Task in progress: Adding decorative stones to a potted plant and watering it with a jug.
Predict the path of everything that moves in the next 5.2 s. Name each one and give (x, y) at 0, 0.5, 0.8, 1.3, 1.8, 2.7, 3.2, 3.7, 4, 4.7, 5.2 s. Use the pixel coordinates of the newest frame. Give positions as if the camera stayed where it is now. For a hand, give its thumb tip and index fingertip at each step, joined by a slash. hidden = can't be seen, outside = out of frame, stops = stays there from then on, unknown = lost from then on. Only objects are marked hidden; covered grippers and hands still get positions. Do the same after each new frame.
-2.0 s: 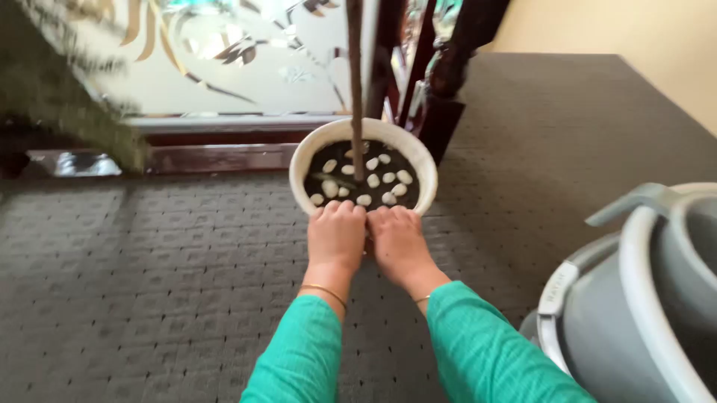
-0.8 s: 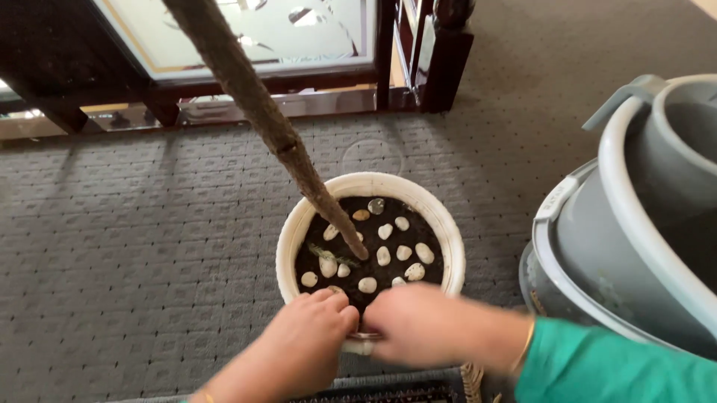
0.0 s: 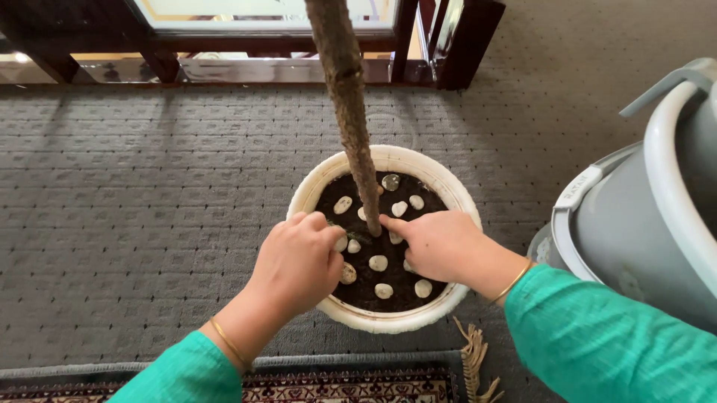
handful of mixed pebbles: (346, 207) (356, 212) (358, 210) hidden hidden hidden hidden hidden (316, 204) (332, 224) (342, 238)
handful of white pebbles: (400, 207) (403, 211) (410, 182) (388, 183) (393, 186) (395, 216) (395, 234) (398, 229) (398, 228) (409, 214) (416, 204)
left hand: (335, 250)/(339, 238) (339, 220)/(347, 212) (341, 210)/(348, 203) (341, 209)/(349, 195) (359, 196)/(355, 188) (361, 169)/(356, 176) (368, 222)/(359, 208) (362, 205)/(356, 201) (320, 176)/(329, 184) (334, 206)/(333, 191) (339, 240)/(327, 239)
right hand: (413, 257)/(382, 218) (410, 217)/(405, 205) (411, 182)/(402, 170) (403, 190)/(386, 179) (404, 186)/(393, 176) (396, 219)/(397, 208) (404, 250)/(392, 232) (396, 240)/(397, 231) (392, 236)/(397, 232) (414, 175)/(421, 186) (426, 204)/(426, 201)

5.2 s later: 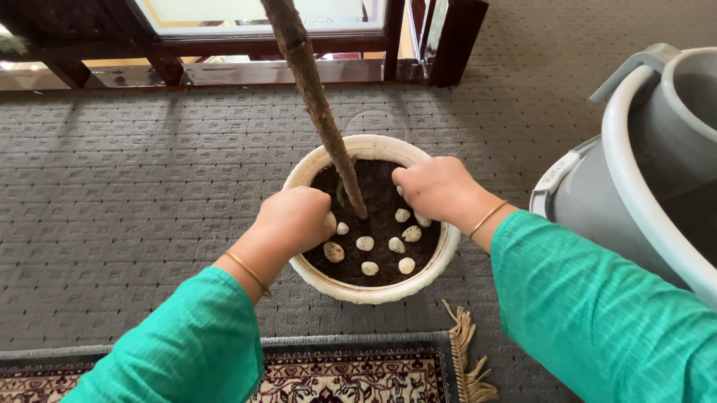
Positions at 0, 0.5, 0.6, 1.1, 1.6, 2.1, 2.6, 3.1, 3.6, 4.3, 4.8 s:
handful of mixed pebbles: (329, 219) (329, 220) (327, 222) (324, 218) (322, 214) (340, 228) (320, 209) hidden hidden (333, 247) (337, 247)
handful of white pebbles: (401, 190) (399, 175) (424, 162) (414, 192) (404, 219) (407, 206) (421, 179) (388, 230) (371, 243) (378, 252) (373, 264)
left hand: (327, 222)/(316, 222) (324, 226)/(321, 223) (323, 229)/(317, 221) (338, 217)/(312, 215) (335, 189)/(342, 193) (343, 241)/(331, 230) (338, 211)/(335, 216) (316, 237)/(313, 235) (321, 238)/(312, 234) (342, 256)/(320, 243) (340, 258)/(319, 245)
right hand: (409, 189)/(409, 187) (401, 172)/(405, 174) (409, 159)/(409, 163) (390, 202)/(388, 197) (408, 229)/(408, 215) (415, 215)/(417, 208) (409, 182)/(396, 181) (378, 248)/(361, 233) (372, 253)/(366, 240) (375, 271)/(365, 256) (374, 271)/(364, 264)

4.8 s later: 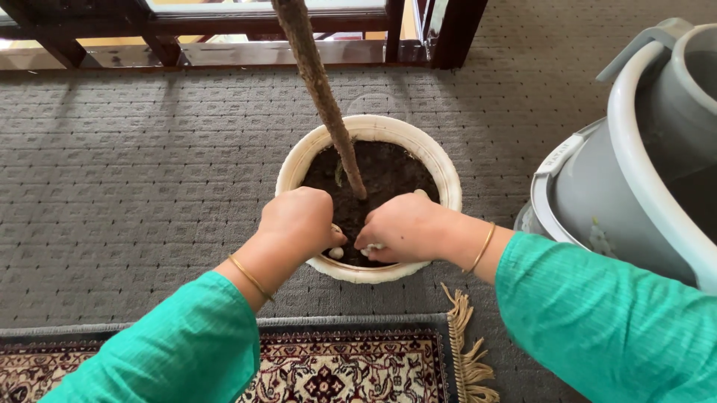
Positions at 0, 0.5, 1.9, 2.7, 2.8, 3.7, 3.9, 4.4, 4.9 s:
handful of mixed pebbles: (336, 231) hidden (334, 211) (325, 220) (326, 217) (384, 237) (573, 219) (689, 229) hidden
handful of white pebbles: (372, 247) (372, 245) (373, 243) hidden hidden (434, 184) (714, 162) outside hidden
left hand: (339, 242)/(318, 228) (332, 224)/(315, 226) (347, 234)/(331, 236) (340, 198)/(345, 200) (341, 194)/(346, 201) (406, 219)/(410, 219) (604, 192)/(613, 195) outside (487, 271)/(481, 272)
right hand: (374, 255)/(364, 248) (377, 251)/(376, 245) (379, 244)/(375, 250) (357, 265)/(379, 255) (355, 266)/(378, 257) (435, 174)/(437, 188) (689, 132)/(664, 161) outside outside

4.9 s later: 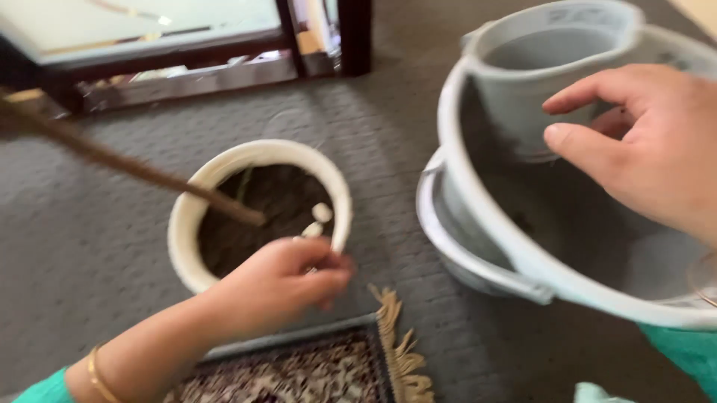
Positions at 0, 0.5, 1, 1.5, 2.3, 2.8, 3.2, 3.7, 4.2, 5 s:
pair of speckled pebbles: (310, 232) (310, 232) (308, 238) (312, 232) (319, 234) (272, 246) (268, 239) (489, 207) hidden hidden
pair of white pebbles: (322, 212) (322, 212) (314, 216) (319, 221) (317, 209) (298, 263) (406, 219) (587, 145) hidden hidden
left hand: (341, 278)/(347, 277) (247, 271)/(256, 255) (290, 241)/(290, 236) (295, 237)/(291, 233) (308, 243)/(305, 228) (263, 252)/(257, 246) (260, 247)/(254, 241) (477, 216)/(471, 200) (536, 269)/(537, 237) (257, 281)/(251, 273)
right hand: (558, 135)/(558, 105) (316, 213)/(303, 205) (322, 217)/(320, 209) (326, 226)/(319, 210) (317, 217)/(318, 209) (302, 270)/(311, 253) (289, 241)/(303, 239) (565, 137)/(550, 144) unknown

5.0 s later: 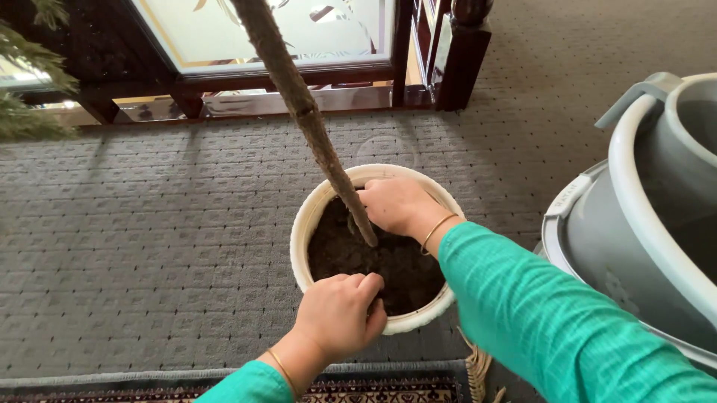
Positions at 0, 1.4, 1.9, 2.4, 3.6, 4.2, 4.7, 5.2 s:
grey plastic jug: (689, 134) (689, 134) (693, 148) (704, 145) (679, 280) (664, 256) (626, 223) (560, 165)
left hand: (379, 305)/(373, 295) outside outside outside outside outside (470, 324)/(459, 318) (356, 297)/(341, 215)
right hand: (362, 209)/(358, 208) outside outside outside (664, 281)/(650, 267) (670, 270)/(664, 268) unknown

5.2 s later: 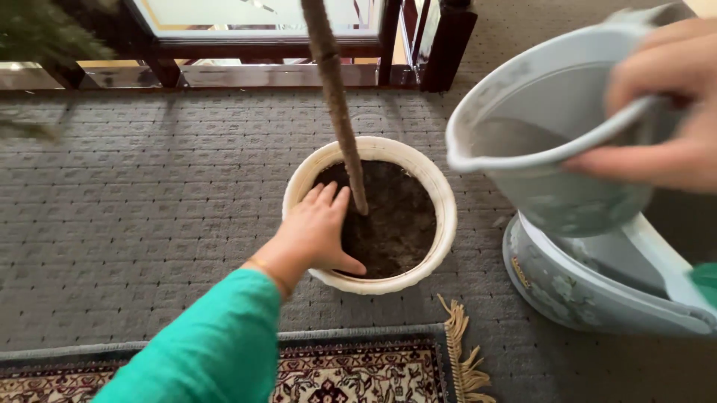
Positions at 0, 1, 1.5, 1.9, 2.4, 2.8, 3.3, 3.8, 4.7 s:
grey plastic jug: (560, 134) (500, 162) (493, 183) (478, 181) (480, 158) (478, 162) stops
left hand: (356, 264)/(341, 186) (351, 242)/(352, 209) (345, 216)/(334, 201) (336, 213)/(331, 193) (352, 251)/(387, 177) (354, 237)/(380, 184) (360, 238)/(360, 203) (361, 239)/(361, 196) (345, 184)/(347, 168)
right hand: (564, 165)/(606, 126) (506, 183)/(548, 154) (491, 212)/(531, 178) (483, 211)/(514, 178) (492, 190)/(524, 157) (492, 185)/(522, 158) (495, 182)/(519, 154) (487, 188)/(512, 162) (471, 194)/(490, 158)

